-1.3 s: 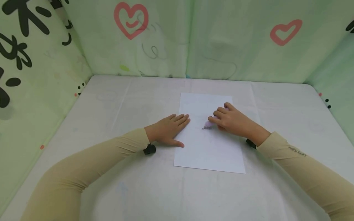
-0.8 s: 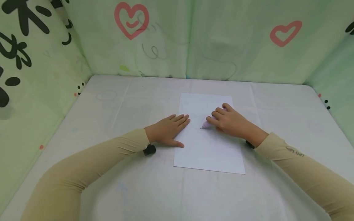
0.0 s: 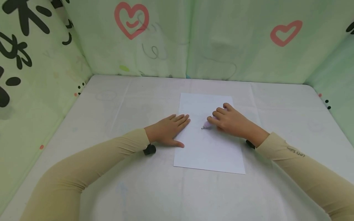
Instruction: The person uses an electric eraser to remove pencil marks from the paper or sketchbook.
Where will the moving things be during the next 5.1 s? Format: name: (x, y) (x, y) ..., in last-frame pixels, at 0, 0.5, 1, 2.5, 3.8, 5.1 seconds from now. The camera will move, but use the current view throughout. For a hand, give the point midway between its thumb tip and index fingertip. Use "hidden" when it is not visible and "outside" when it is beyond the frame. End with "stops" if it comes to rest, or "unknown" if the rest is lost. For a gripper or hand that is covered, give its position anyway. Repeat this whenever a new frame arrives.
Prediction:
light purple electric eraser: (207, 124) (207, 126) (207, 126) (216, 122) (217, 124) (210, 125)
right hand: (218, 121) (218, 122) (218, 122) (226, 119) (228, 118) (222, 119)

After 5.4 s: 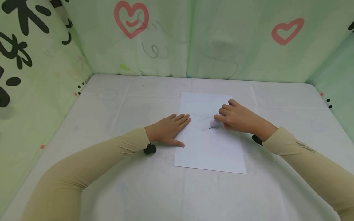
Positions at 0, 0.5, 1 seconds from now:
light purple electric eraser: (215, 123) (235, 113) (267, 115)
right hand: (226, 119) (244, 115) (274, 118)

